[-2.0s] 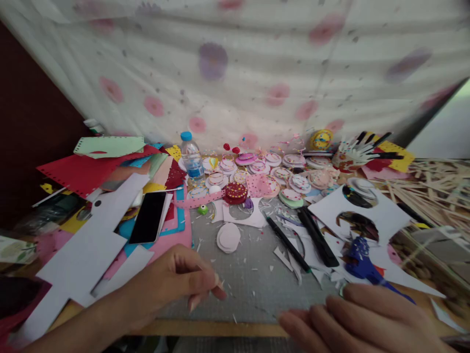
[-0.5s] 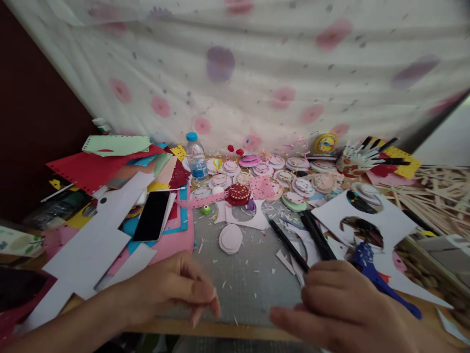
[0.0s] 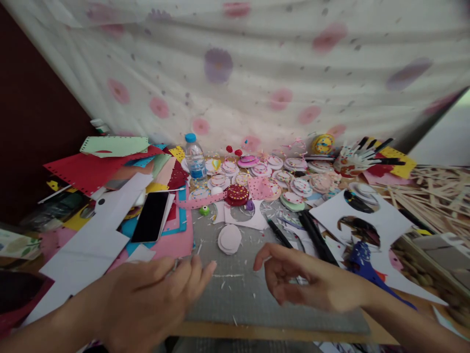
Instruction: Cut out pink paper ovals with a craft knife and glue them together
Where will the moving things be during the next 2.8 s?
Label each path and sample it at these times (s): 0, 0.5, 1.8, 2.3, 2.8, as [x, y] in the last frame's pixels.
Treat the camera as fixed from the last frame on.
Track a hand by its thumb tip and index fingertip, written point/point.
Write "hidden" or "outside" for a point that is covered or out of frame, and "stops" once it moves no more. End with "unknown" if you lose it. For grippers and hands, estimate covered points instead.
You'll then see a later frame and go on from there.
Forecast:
thin translucent glue strand: [228, 276] [226, 258] [231, 271] hidden hidden
left hand: [179, 284]/[211, 282] [181, 277]/[203, 257] [191, 270]/[213, 271] [204, 285]/[197, 313] unknown
right hand: [270, 287]/[256, 276] [249, 264]/[244, 265] [260, 277]/[256, 278] [273, 278]/[264, 278] [283, 297]/[298, 309]

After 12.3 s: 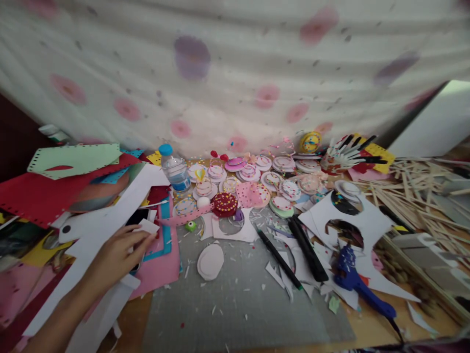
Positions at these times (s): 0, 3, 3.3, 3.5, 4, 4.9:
light green perforated paper sheet: [75, 159] [245, 349] [242, 320] [240, 326] [228, 313] [225, 315]
small pale pink paper oval: [211, 260] [211, 260] [211, 260] [211, 260] [205, 250] [234, 290]
larger pale pink paper oval: [209, 266] [209, 266] [209, 266] [209, 266] [203, 255] [200, 255]
large notched white paper offcut: [99, 233] [99, 252] stops
left hand: [152, 240]/[152, 244] outside [161, 285]/[163, 282] [201, 275]/[204, 259] [203, 264]/[210, 254] [222, 338]/[226, 287]

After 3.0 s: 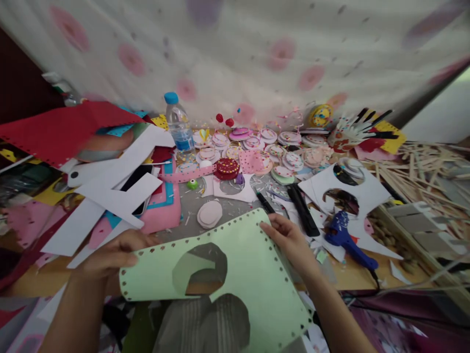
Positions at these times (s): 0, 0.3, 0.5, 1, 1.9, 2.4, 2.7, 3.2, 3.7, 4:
light green perforated paper sheet: [235, 270] [234, 259] [231, 260] [222, 254] [218, 252] [213, 249] [213, 249] [203, 255] [216, 257] [216, 257]
small pale pink paper oval: [211, 213] [211, 213] [211, 213] [204, 202] [229, 235] [227, 230] [227, 230] [229, 229] [228, 225] [228, 225]
larger pale pink paper oval: [209, 218] [209, 218] [209, 218] [202, 206] stops
black marker with green end: [267, 208] [267, 208] [267, 208] [267, 208] [267, 208] [267, 208] [267, 208] [271, 207] [265, 220] [254, 237]
black marker cap: [261, 198] [261, 198] [261, 198] [261, 198] [261, 198] [261, 198] [261, 198] [261, 196] [248, 209] [232, 237]
left hand: [137, 258]/[144, 262] [162, 220]/[164, 220] [199, 217]/[203, 205] [201, 212]/[208, 206] [215, 269]/[222, 229] unknown
right hand: [261, 222]/[260, 225] [261, 223]/[260, 217] [261, 248]/[260, 223] [238, 262]/[233, 233] [244, 263]/[229, 241] [242, 261]/[226, 239] [241, 262]/[227, 238] [284, 221]/[282, 213] [277, 221]/[271, 218] [258, 238]/[250, 230]

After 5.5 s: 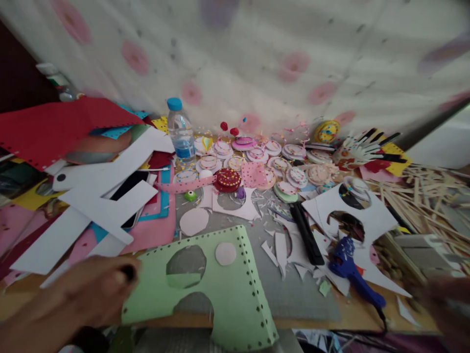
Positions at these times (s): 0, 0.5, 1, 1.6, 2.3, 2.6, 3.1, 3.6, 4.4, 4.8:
light green perforated paper sheet: [208, 279] [208, 279] [208, 279] [201, 273] [192, 285] [191, 283] [191, 288] [194, 275] [204, 262] [202, 265]
small pale pink paper oval: [225, 253] [225, 253] [225, 253] [224, 250] [220, 260] [215, 261] [214, 269] [221, 253] [231, 243] [231, 244]
black marker with green end: hidden [321, 261] [282, 280] [272, 292] [263, 246] [260, 257] [263, 266] [282, 264] [270, 282] [290, 227]
black marker cap: hidden [223, 317] [240, 294] [234, 304] [229, 316] [229, 315] [224, 329] [225, 305] [239, 283] hidden

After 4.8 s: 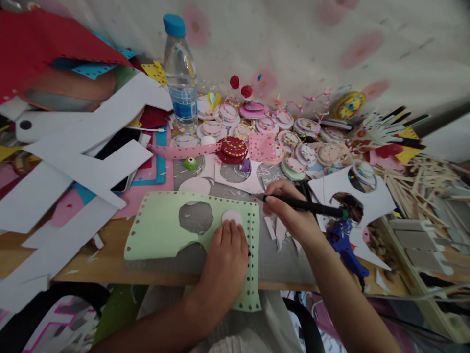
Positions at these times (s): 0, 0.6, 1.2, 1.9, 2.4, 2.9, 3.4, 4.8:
black marker with green end: [305, 206] [228, 188] [236, 181] [274, 202] [276, 253] [241, 302] [214, 271] [276, 258]
left hand: [240, 248]/[240, 227] [241, 250]/[241, 233] [241, 250]/[240, 229] [240, 246]/[240, 226] [236, 248]/[241, 228] [257, 215]/[242, 225] [262, 219]/[246, 236] [259, 219]/[244, 225]
right hand: [265, 197]/[268, 197] [218, 209]/[223, 207] [224, 198]/[231, 197] [246, 203]/[256, 209] [246, 229]/[256, 237] [230, 266]/[229, 268] [221, 241]/[214, 247] [254, 239]/[261, 243]

